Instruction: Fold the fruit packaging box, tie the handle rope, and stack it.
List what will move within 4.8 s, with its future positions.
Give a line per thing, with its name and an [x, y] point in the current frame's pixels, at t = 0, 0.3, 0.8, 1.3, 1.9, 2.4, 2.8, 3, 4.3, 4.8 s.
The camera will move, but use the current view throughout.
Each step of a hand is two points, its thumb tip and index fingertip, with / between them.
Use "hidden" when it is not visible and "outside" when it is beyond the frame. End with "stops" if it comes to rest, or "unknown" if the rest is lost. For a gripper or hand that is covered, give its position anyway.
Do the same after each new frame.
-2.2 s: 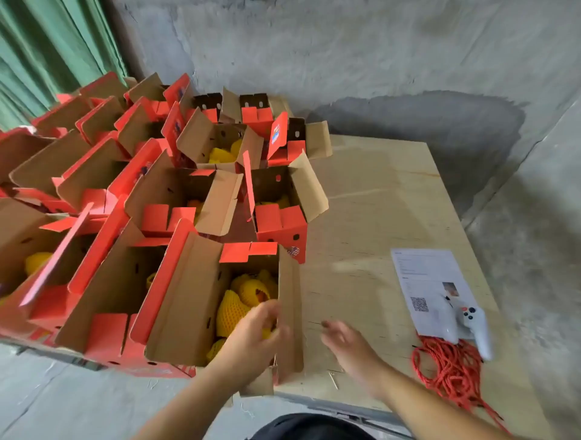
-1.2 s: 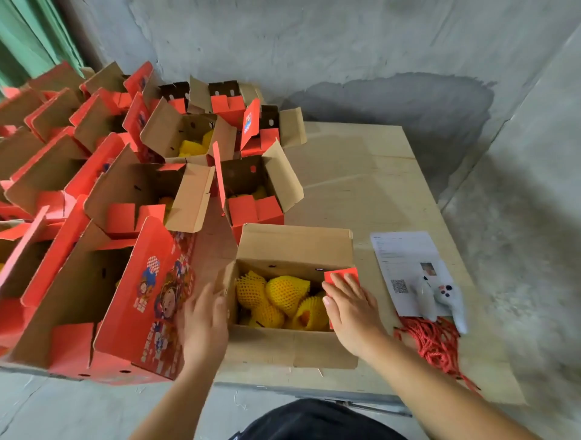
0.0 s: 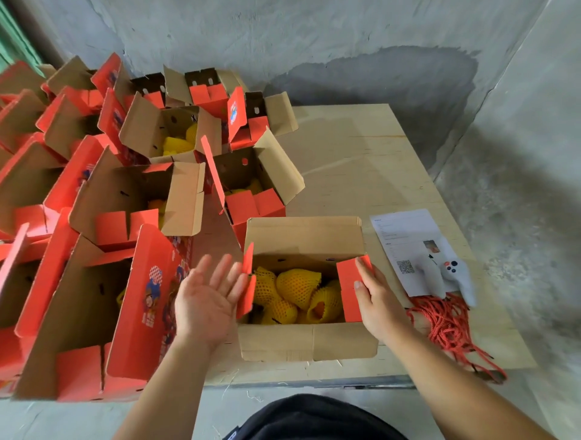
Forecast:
red cardboard fruit box with rope handles: [305, 295] [308, 293] [308, 293] [312, 302] [309, 301] [311, 304] [312, 305] [313, 310] [307, 300] [303, 296]
left hand: [203, 270]/[212, 258] [258, 268]/[259, 260] [257, 269]/[249, 247] [265, 262]/[258, 263] [283, 279]/[276, 253] [290, 285]/[275, 251] [289, 288]/[274, 251] [287, 289]/[277, 255] [263, 282]/[273, 273] [296, 320]/[282, 284]
right hand: [358, 283]/[358, 258] [359, 281]/[356, 258] [355, 262]/[361, 239] [374, 255]/[352, 251] [344, 279]/[337, 251] [342, 288]/[340, 251] [363, 295]/[365, 306] [362, 298]/[366, 303] [377, 308]/[382, 322] [310, 319]/[341, 281]

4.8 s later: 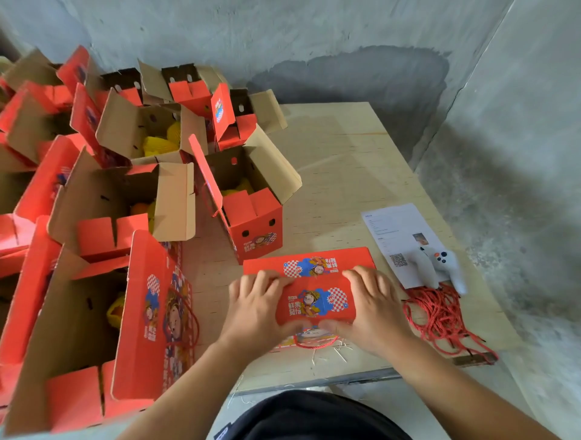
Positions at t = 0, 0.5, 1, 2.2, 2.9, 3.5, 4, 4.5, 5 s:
red cardboard fruit box with rope handles: [310, 295] [310, 296] [308, 294] [319, 291] [320, 293] [328, 277] [340, 286] [339, 266] [334, 218]
left hand: [307, 320]/[288, 284] [313, 328]/[289, 271] [296, 328]/[297, 275] [270, 231]/[278, 248] [313, 274]/[312, 261] [276, 273]/[277, 262] [287, 263]/[283, 254] [351, 308]/[308, 256] [340, 223]/[324, 200]
right hand: [321, 318]/[346, 277] [320, 327]/[340, 255] [318, 318]/[338, 249] [329, 256]/[327, 239] [304, 258]/[291, 267] [340, 177]/[337, 186] [346, 137]/[333, 141] [350, 202]/[351, 187] [335, 257]/[344, 208]

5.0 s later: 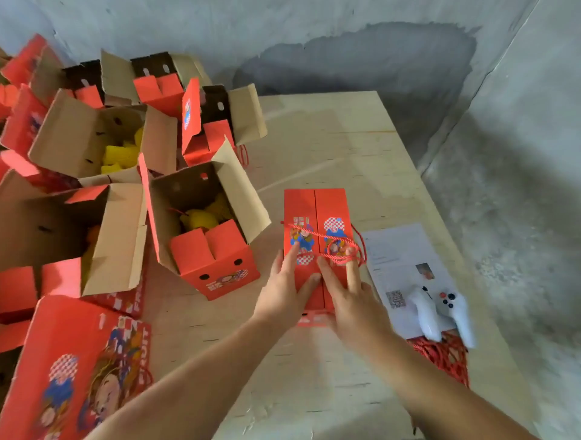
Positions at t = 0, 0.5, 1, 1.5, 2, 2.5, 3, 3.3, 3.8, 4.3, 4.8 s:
red cardboard fruit box with rope handles: [318, 251] [317, 159] [318, 148] [317, 164] stops
red cardboard fruit box with rope handles: [203, 227] [203, 227] [203, 227] [201, 228] [231, 306] [276, 367] [276, 378] [279, 384] [263, 378] [269, 373] [267, 369]
left hand: [316, 273]/[299, 239] [307, 188]/[315, 150] [311, 187]/[319, 177] [228, 260]/[219, 243] [315, 379]/[296, 329] [197, 359]/[195, 329] [196, 364]/[182, 340] [189, 368]/[178, 351] [158, 386]/[165, 355] outside/[230, 374] [257, 435]/[224, 370]
right hand: [308, 315]/[322, 256] [321, 189]/[319, 148] [298, 210]/[321, 176] [247, 235]/[242, 247] [298, 300]/[298, 300] [323, 326]/[344, 301] [336, 358]/[322, 340] outside/[357, 375] [314, 364]/[324, 340] outside/[306, 366] outside/[303, 352]

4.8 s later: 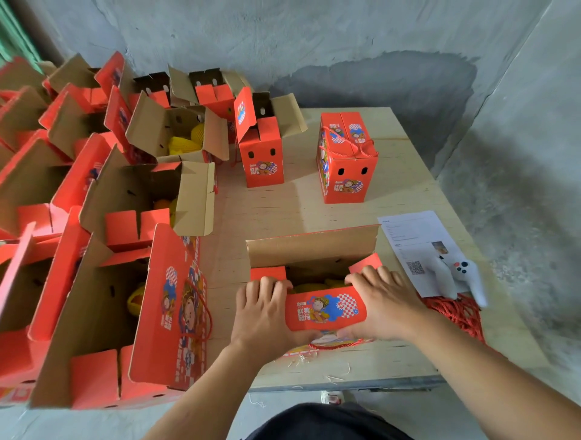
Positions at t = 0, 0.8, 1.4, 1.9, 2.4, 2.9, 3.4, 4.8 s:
red cardboard fruit box with rope handles: [318, 298] [323, 297] [323, 304] [323, 304] [321, 304] [318, 303] [319, 304] [332, 283]
left hand: [322, 324]/[287, 291] [293, 286]/[286, 291] [290, 289]/[284, 293] [288, 277]/[258, 255] [299, 284]/[291, 254] [283, 280]/[252, 268] [276, 250]/[265, 240] [302, 270]/[291, 254]
right hand: [339, 337]/[348, 282] [357, 238]/[368, 232] [354, 223]/[360, 248] [334, 286]/[332, 251] [329, 280]/[328, 247] [347, 274]/[352, 247] [342, 286]/[367, 307] [312, 224]/[325, 238]

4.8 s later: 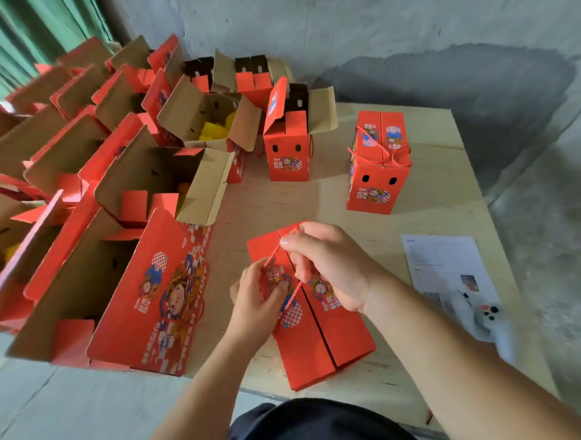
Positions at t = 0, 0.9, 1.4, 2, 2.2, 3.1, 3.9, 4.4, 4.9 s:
red cardboard fruit box with rope handles: [309, 304] [319, 261] [322, 253] [391, 98] stops
red cardboard fruit box with rope handles: [113, 295] [113, 295] [113, 295] [113, 295] [113, 295] [113, 295] [161, 289] [283, 299] [288, 302]
left hand: [283, 282]/[277, 262] [311, 265]/[294, 246] [323, 256]/[305, 236] [386, 87]/[380, 70] [387, 81]/[381, 68] [200, 243]/[212, 223] [190, 295]/[191, 270] [282, 294]/[284, 286] [236, 278]/[231, 282]
right hand: [283, 240]/[295, 258] [334, 198]/[331, 190] [326, 259]/[336, 238] [407, 77]/[426, 70] [409, 77]/[421, 67] [201, 239]/[195, 224] [209, 241]/[230, 251] [330, 329]/[340, 302] [341, 299]/[341, 280]

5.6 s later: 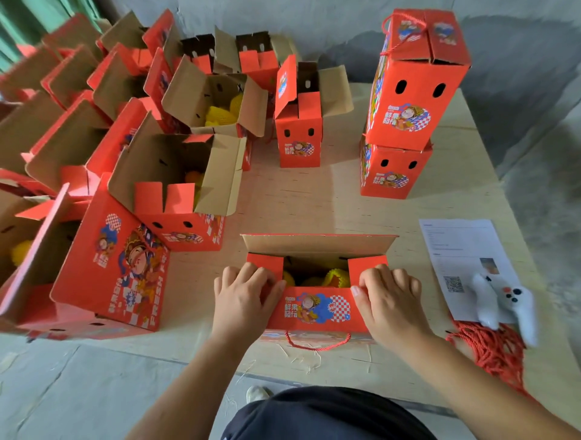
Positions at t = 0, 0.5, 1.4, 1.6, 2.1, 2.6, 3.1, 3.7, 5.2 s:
red cardboard fruit box with rope handles: [316, 293] [319, 292] [316, 296] [318, 297] [318, 296] [302, 293] [293, 298] [255, 295] [403, 198]
left hand: [278, 279]/[266, 287] [284, 282]/[232, 241] [289, 279]/[284, 242] [292, 276]/[286, 239] [290, 270]/[244, 248] [288, 258]/[261, 227] [259, 227]/[276, 263] [195, 202]/[207, 203] [394, 207]/[376, 196]
right hand: [360, 287]/[368, 291] [399, 243]/[382, 234] [350, 284]/[349, 246] [345, 287]/[347, 245] [339, 272]/[356, 253] [329, 298]/[324, 326] [266, 308]/[264, 297] [289, 183]/[297, 203] [404, 223]/[434, 197]

